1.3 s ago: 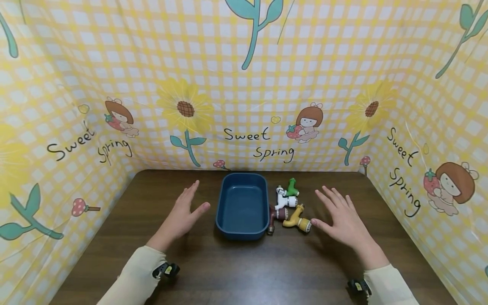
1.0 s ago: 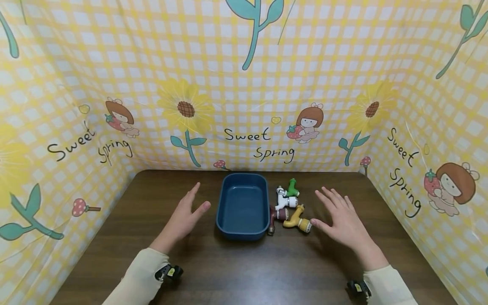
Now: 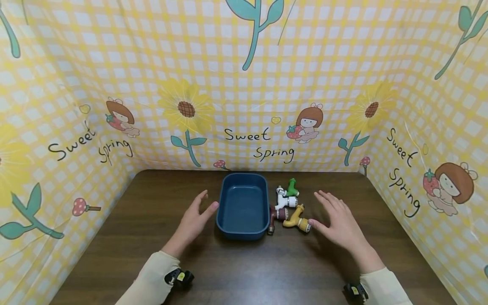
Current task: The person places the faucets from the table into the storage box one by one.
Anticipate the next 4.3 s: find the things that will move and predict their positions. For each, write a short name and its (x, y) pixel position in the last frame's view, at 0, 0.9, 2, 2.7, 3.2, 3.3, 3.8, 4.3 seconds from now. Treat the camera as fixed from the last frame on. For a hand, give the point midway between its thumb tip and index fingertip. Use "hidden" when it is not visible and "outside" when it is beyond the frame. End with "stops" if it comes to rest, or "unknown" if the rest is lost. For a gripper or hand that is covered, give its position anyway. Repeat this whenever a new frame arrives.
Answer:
left hand: (204, 195) (210, 202) (213, 204) stops
right hand: (302, 206) (299, 209) (298, 211) (296, 214) (295, 215) (295, 216) (295, 219) (294, 222)

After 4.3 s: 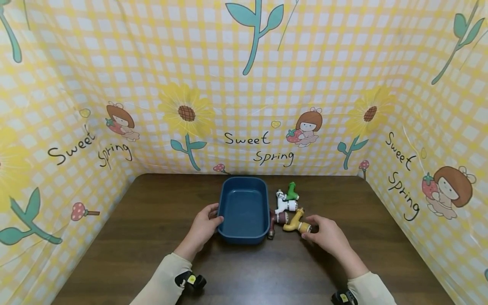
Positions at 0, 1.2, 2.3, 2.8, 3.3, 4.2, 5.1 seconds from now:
yellow faucet: (297, 224) (298, 223) (296, 215) (295, 211) (293, 207) (289, 199) (283, 192)
right hand: (294, 225) (297, 225) (296, 219) (295, 215) (292, 211) (289, 202) (283, 196)

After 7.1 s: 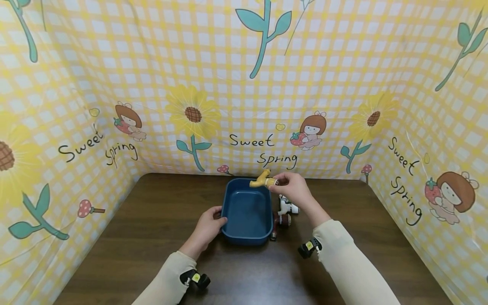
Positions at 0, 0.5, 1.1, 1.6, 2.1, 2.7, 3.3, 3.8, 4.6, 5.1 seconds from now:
yellow faucet: (262, 181) (255, 180) (249, 180) (245, 182) (244, 183) (242, 187) (241, 191) (240, 195) (240, 197) (240, 199)
right hand: (262, 183) (256, 181) (248, 180) (244, 182) (241, 186) (240, 190) (237, 193) (237, 196) stops

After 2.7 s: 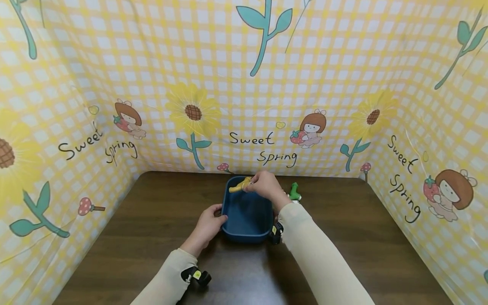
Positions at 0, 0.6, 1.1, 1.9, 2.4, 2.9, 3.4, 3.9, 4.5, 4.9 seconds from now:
yellow faucet: (242, 186) (241, 189) (240, 193) (240, 195) (240, 197) stops
right hand: (240, 188) (237, 191) (237, 194) (236, 196) stops

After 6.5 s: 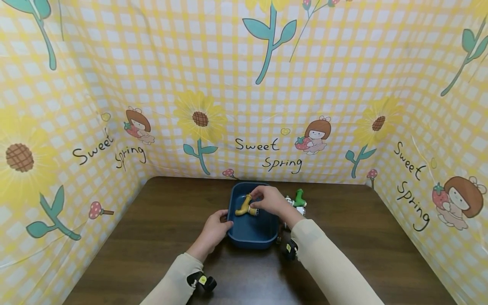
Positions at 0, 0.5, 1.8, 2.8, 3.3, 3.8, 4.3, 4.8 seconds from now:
right hand: (242, 200) (243, 201) (254, 202) (265, 209) (271, 211) (274, 213) (278, 214) (281, 214)

